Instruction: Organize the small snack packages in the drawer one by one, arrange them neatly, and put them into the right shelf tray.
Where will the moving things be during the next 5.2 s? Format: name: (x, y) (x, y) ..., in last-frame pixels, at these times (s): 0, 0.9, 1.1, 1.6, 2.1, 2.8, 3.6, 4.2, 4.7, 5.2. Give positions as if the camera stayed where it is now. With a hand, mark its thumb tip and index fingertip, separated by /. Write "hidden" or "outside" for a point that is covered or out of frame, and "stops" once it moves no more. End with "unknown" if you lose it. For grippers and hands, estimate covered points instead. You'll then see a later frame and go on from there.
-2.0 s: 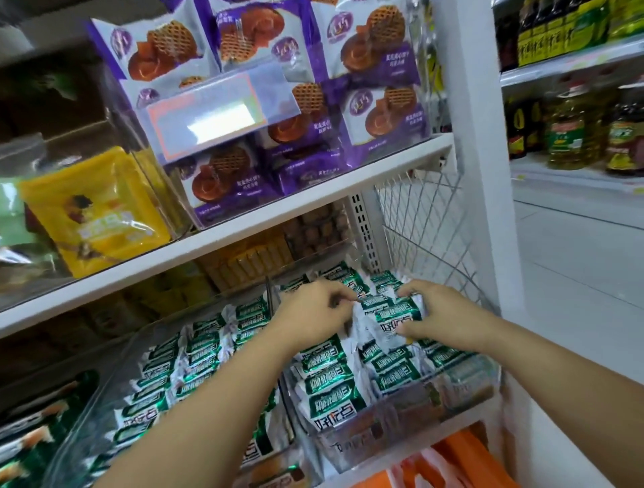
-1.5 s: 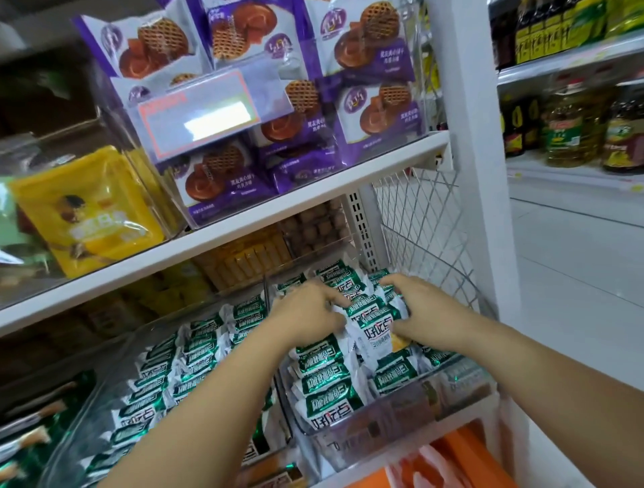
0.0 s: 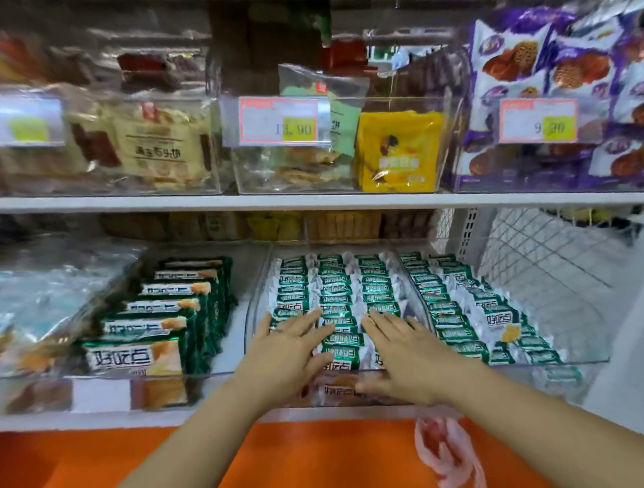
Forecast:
left hand: (334, 351)/(334, 319) (256, 328)/(266, 315) (256, 329)/(265, 315) (253, 326)/(265, 301) (252, 329)/(265, 301) (253, 328)/(266, 303) (251, 321)/(264, 296) (250, 290)/(259, 275) stops
right hand: (352, 387)/(361, 310) (266, 367)/(268, 311) (266, 364)/(266, 319) (268, 306)/(269, 293) (280, 316)/(274, 314) (269, 352)/(269, 312) (282, 291)/(287, 271) (280, 274)/(291, 263) (283, 265)/(278, 252) (302, 259)/(304, 244)

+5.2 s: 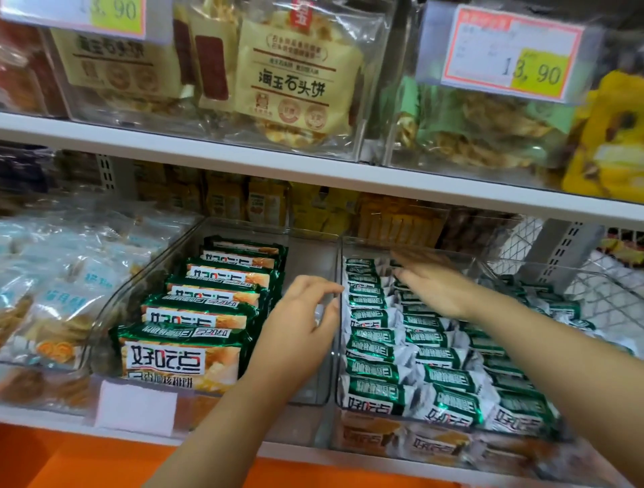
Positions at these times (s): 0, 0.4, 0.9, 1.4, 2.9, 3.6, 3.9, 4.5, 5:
left hand: (335, 295)/(347, 284) (497, 385)/(477, 335) (512, 357)/(486, 312) (541, 380)/(518, 338) (492, 302)/(472, 282) (488, 297)/(475, 276) (450, 283)/(414, 263) (447, 283)/(428, 266) (476, 316)/(444, 284)
right hand: (392, 265)/(387, 246) (533, 381)/(504, 341) (541, 374)/(520, 319) (543, 351)/(533, 306) (520, 299)/(503, 281) (519, 299)/(502, 281) (525, 295)/(505, 278) (523, 296)/(503, 278) (527, 307)/(514, 277)

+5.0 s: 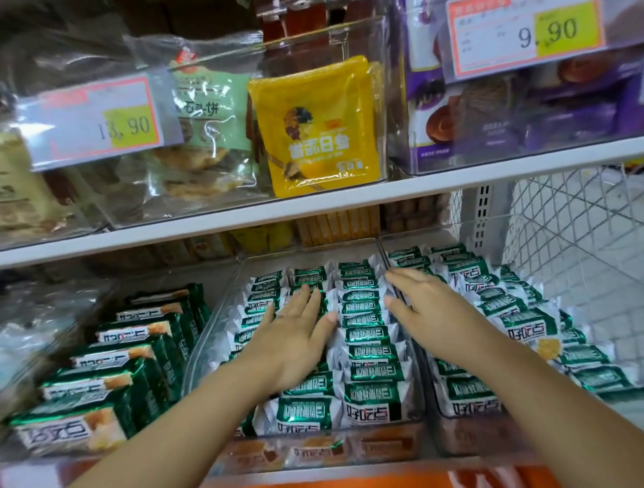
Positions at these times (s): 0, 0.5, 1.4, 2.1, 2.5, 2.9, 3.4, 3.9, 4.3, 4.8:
left hand: (333, 313)/(320, 284) (323, 359)/(316, 317) (380, 383)/(375, 362) (424, 335)/(424, 310) (410, 304)/(415, 300) (406, 304)/(412, 282) (402, 304)/(409, 281) (404, 305)/(409, 284) (403, 307)/(410, 284) (457, 278)/(450, 257)
right hand: (382, 290)/(379, 259) (360, 378)/(334, 336) (501, 317)/(473, 293) (431, 308)/(425, 268) (418, 283)/(408, 255) (403, 277)/(398, 246) (402, 272)/(386, 242) (403, 272)/(404, 250) (401, 278)/(402, 259) (529, 350)/(494, 281)

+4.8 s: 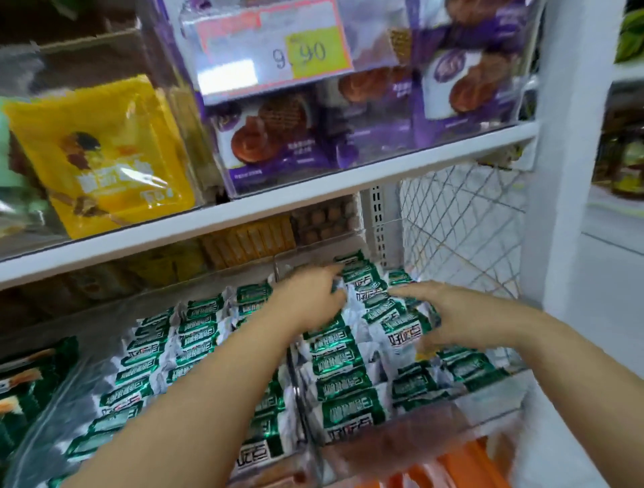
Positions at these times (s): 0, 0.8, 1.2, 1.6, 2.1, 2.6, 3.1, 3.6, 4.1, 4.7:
small green and white snack packet: (404, 334) (405, 343) (396, 345) (394, 334) (394, 332) (388, 333) (394, 338) stops
left hand: (346, 287)/(343, 266) (386, 315)/(382, 305) (375, 323)/(387, 306) (373, 310)/(385, 296) (387, 328)/(378, 301) (377, 323)/(365, 322) (389, 298)/(381, 269) (391, 316)/(384, 285) stops
right hand: (410, 347)/(379, 285) (400, 357)/(381, 281) (401, 355)/(379, 310) (395, 345)/(388, 309) (384, 337)/(368, 310) (394, 336)/(378, 294) (387, 300)/(381, 258) (380, 278)/(369, 263) (369, 255)/(367, 252) (360, 256)/(369, 243)

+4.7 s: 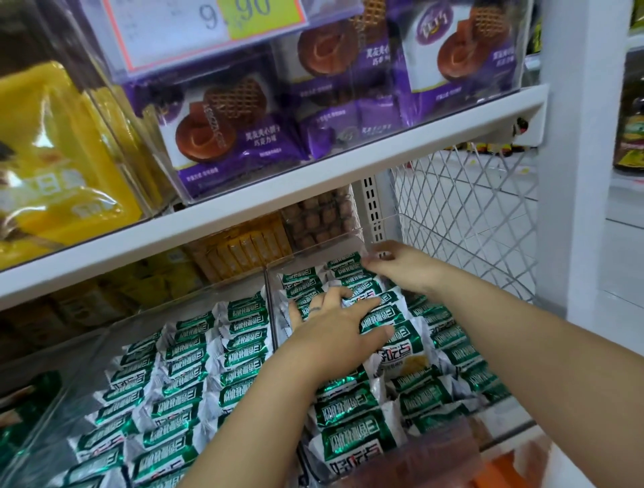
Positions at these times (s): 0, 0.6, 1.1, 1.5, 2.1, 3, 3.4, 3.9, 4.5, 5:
small green and white snack packet: (399, 348) (393, 348) (390, 348) (392, 346) (385, 345) (394, 345) (393, 352) stops
left hand: (393, 321)/(383, 292) (368, 302)/(361, 290) (361, 303)/(359, 284) (356, 287)/(354, 287) (356, 284)/(369, 287) (381, 338)/(372, 292) (371, 334)/(361, 290) (305, 414)/(307, 353) (276, 419)/(302, 365) (267, 427)/(288, 362)
right hand: (355, 259)/(363, 244) (397, 353)/(367, 298) (394, 347)/(369, 295) (398, 350)/(361, 304) (401, 344)/(364, 302) (406, 348)/(384, 287) (387, 349)/(369, 287) outside/(325, 389) (321, 307)/(332, 269) (288, 343)/(285, 295)

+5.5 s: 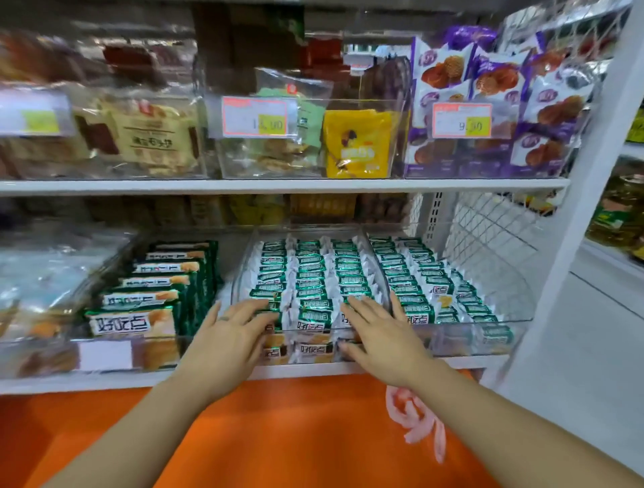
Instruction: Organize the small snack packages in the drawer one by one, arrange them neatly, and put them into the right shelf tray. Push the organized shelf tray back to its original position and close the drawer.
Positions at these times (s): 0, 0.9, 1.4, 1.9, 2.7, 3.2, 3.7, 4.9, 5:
orange drawer: (282, 438) (282, 438) (282, 438) (282, 438) (282, 438) (282, 438) outside outside outside
left hand: (255, 349)/(270, 325) (122, 374)/(121, 329) (114, 354)/(125, 327) (110, 342)/(126, 328) (115, 338)/(129, 327) (175, 425)/(192, 393) outside outside outside
right hand: (336, 337)/(340, 298) (135, 334)/(161, 283) (147, 290)/(169, 267) (147, 274)/(179, 257) (163, 253)/(189, 237) (217, 415)/(221, 400) outside outside outside

